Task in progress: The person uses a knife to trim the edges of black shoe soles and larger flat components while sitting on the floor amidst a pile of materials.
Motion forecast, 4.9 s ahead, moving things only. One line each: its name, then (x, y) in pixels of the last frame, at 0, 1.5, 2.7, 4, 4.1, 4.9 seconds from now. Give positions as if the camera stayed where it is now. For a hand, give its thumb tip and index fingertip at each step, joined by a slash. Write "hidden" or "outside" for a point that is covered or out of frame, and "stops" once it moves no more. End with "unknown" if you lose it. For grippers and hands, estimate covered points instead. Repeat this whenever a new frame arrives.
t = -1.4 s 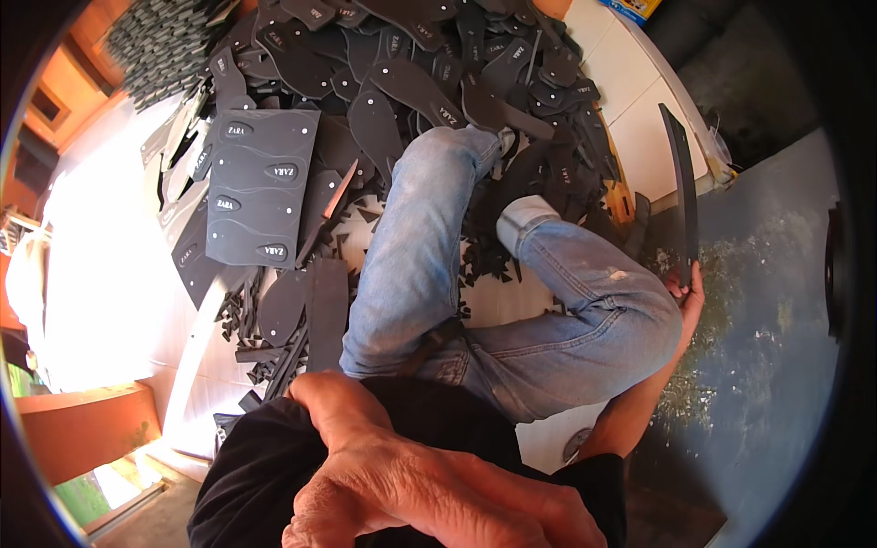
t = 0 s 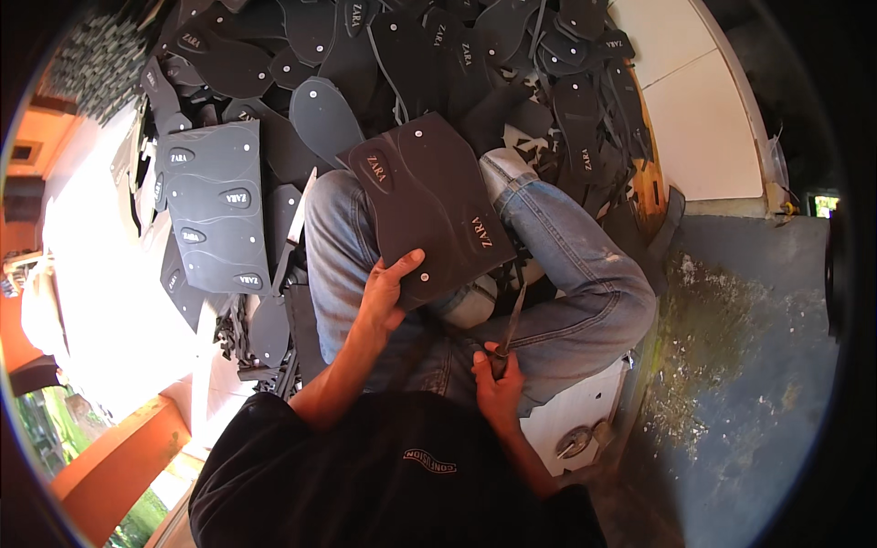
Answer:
black two-sole rubber sheet: (430, 208) (461, 236) (459, 232) (449, 229) (450, 228) (457, 223)
short pointed trimming knife: (510, 329) (501, 349) (499, 344) (477, 282) (477, 281) hidden
left hand: (422, 254)/(424, 244) (448, 276)/(454, 275) (444, 284)/(449, 279) (435, 288)/(444, 284) (436, 287)/(444, 284) (436, 276)/(445, 273)
right hand: (478, 357)/(488, 345) (494, 362)/(494, 361) (491, 354)/(494, 358) (477, 308)/(481, 281) (477, 306)/(481, 278) (499, 299)/(497, 277)

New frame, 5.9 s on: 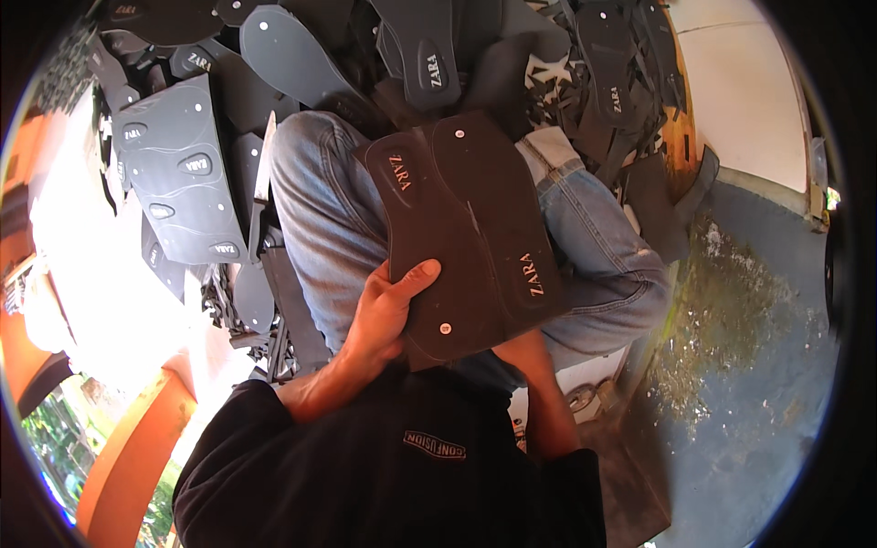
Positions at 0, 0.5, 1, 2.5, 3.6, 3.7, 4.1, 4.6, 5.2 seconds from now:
black two-sole rubber sheet: (463, 238) (455, 231) (442, 224) hidden hidden hidden hidden hidden hidden
short pointed trimming knife: (473, 219) hidden hidden (563, 170) (470, 178) (440, 188) (476, 185) (479, 186) (454, 168)
long black-handled knife: (262, 186) (262, 186) (262, 186) (266, 188) (374, 176) (410, 195) (396, 172) (399, 165) (447, 176)
left hand: (433, 261)/(443, 251) (419, 264)/(435, 257) (418, 266)/(429, 258) (267, 231)/(251, 218) (351, 221)/(345, 218) (355, 218)/(360, 239) (366, 212)/(358, 203) (371, 204)/(362, 196) (383, 217)/(386, 214)
right hand: (475, 319)/(481, 287) (480, 312)/(486, 274) (494, 277)/(486, 255) (536, 188)/(549, 189) (481, 210)/(476, 222) (480, 201)/(483, 211) (488, 206)/(479, 225) (488, 216)/(477, 234) (492, 205)/(488, 213)

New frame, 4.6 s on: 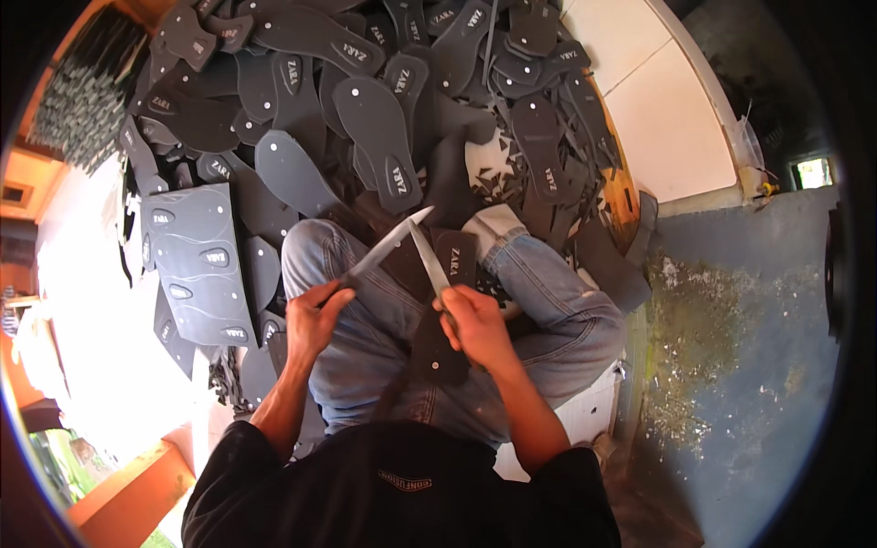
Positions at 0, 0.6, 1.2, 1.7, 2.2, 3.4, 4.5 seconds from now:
black ZARA shoe sole: (408, 263) (408, 263) (408, 263) (407, 252) (392, 219) (395, 357) (422, 276)
short pointed trimming knife: (433, 269) (413, 257) (513, 279) (534, 305) (540, 305) (453, 309) (524, 349)
long black-handled knife: (373, 258) (406, 262) (271, 313) stops
left hand: (355, 289)/(349, 285) (363, 298)/(367, 297) (252, 309)/(244, 301) (405, 251)/(390, 221) (335, 204)/(324, 181) (396, 293)/(398, 303) (446, 305)/(452, 299)
right hand: (441, 290)/(437, 306) (444, 281)/(444, 289) (503, 302)/(498, 303) (509, 329)/(511, 326) (511, 323)/(509, 321) (452, 321)/(451, 310) (506, 352)/(519, 371)

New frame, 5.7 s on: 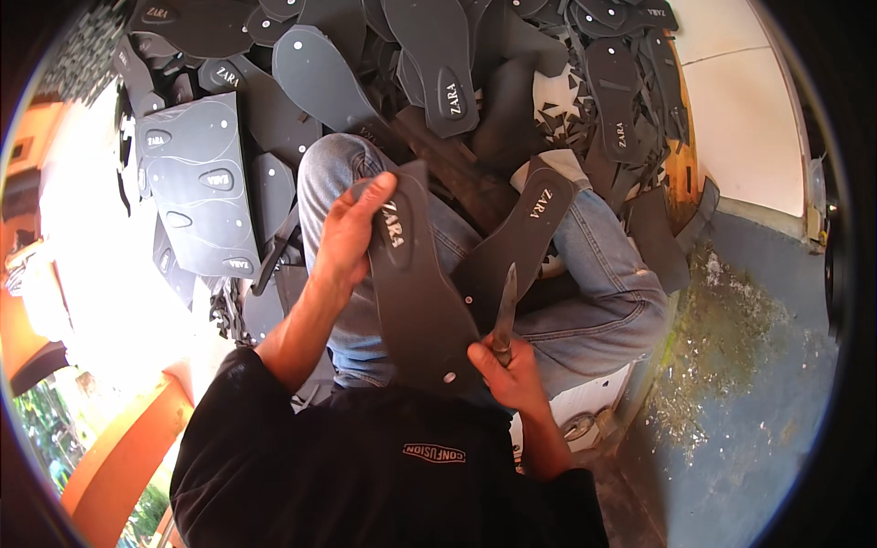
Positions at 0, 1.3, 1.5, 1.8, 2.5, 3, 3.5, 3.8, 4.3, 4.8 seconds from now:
black ZARA shoe sole: (418, 281) (448, 312) (462, 190) (466, 230) (438, 246) hidden hidden hidden hidden hidden
black ZARA shoe sole: (510, 247) (510, 247) (510, 247) (510, 247) (510, 247) (510, 247) (510, 247) (466, 266) (415, 321) (427, 328)
short pointed trimming knife: (506, 315) (619, 199) (636, 256) (570, 318) (519, 260) (543, 267) (571, 271) (571, 276) (494, 313) (568, 203)
left hand: (392, 190)/(406, 197) (454, 216)/(474, 232) (517, 254)/(523, 243) (516, 262)/(520, 248) (491, 302)/(496, 290) outside (563, 192)/(524, 136) (517, 165)/(497, 157) (442, 226)/(447, 245) (476, 251)/(476, 258)
right hand: (476, 339)/(483, 354) (567, 232)/(558, 242) (565, 266)/(556, 274) (550, 315)/(552, 340) (521, 295)/(524, 301) (533, 283)/(536, 299) (546, 285)/(542, 301) (540, 291)/(539, 309) (482, 308)/(498, 331) (514, 249)/(511, 262)

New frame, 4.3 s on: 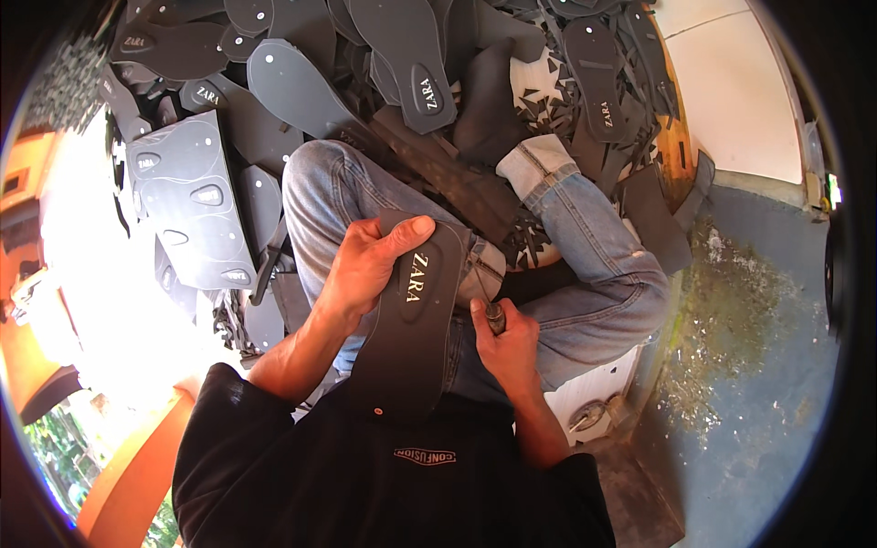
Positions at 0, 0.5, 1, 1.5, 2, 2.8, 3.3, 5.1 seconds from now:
black ZARA shoe sole: (408, 318) (426, 329) (470, 201) (481, 231) (431, 252) (414, 322) (434, 325) (439, 250)
short pointed trimming knife: (491, 307) (557, 190) (623, 252) (550, 318) (550, 239) (500, 316) (541, 186) (577, 258)
left hand: (427, 221)/(434, 240) (464, 244)/(467, 252) (504, 238)/(515, 224) (483, 255)/(498, 252) (456, 297)/(466, 292) (429, 230)/(433, 243) (460, 243)/(462, 250) (471, 307)/(478, 295)
right hand: (478, 301)/(496, 325) (504, 240)/(503, 253) (557, 269)/(548, 276) (538, 325)/(544, 345) (508, 287)/(505, 294) (483, 311)/(503, 333) (503, 239)/(501, 251) (544, 277)/(544, 286)

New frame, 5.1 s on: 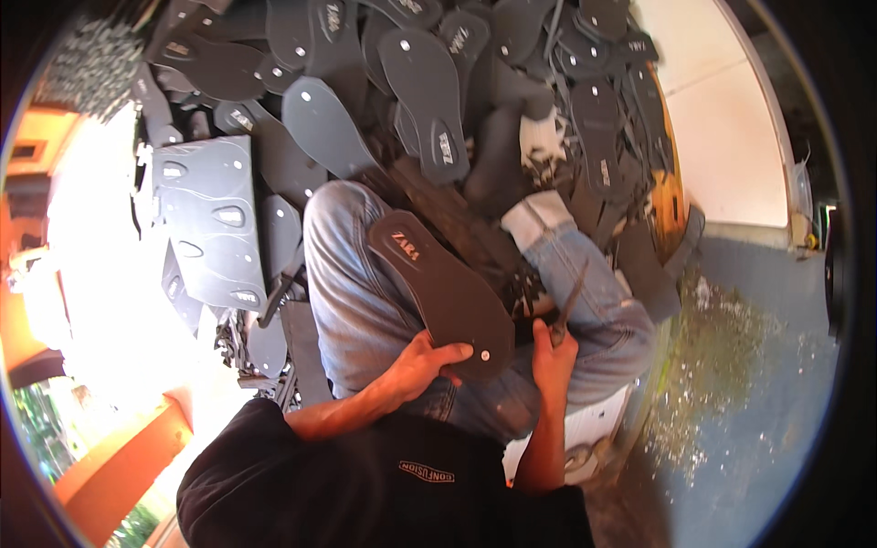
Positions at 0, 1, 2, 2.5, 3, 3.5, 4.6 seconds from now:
short pointed trimming knife: (567, 304) (518, 302) (507, 288) (620, 375) (516, 388) (507, 410) (500, 395)
large four-sole rubber sheet: (211, 222) (211, 222) (200, 210) (400, 158) (498, 268) (516, 290) (495, 277)
left hand: (467, 346)/(474, 336) (229, 292)/(234, 301) (209, 280)/(217, 273) (270, 289)/(262, 259) (435, 305)/(443, 302) (448, 327)/(462, 328) (448, 339)/(455, 345)
right hand: (536, 321)/(535, 330) (507, 313)/(515, 316) (493, 308)/(506, 305) (577, 357)/(567, 356) (496, 412)/(497, 408) (499, 433)/(497, 424) (491, 400)/(495, 400)

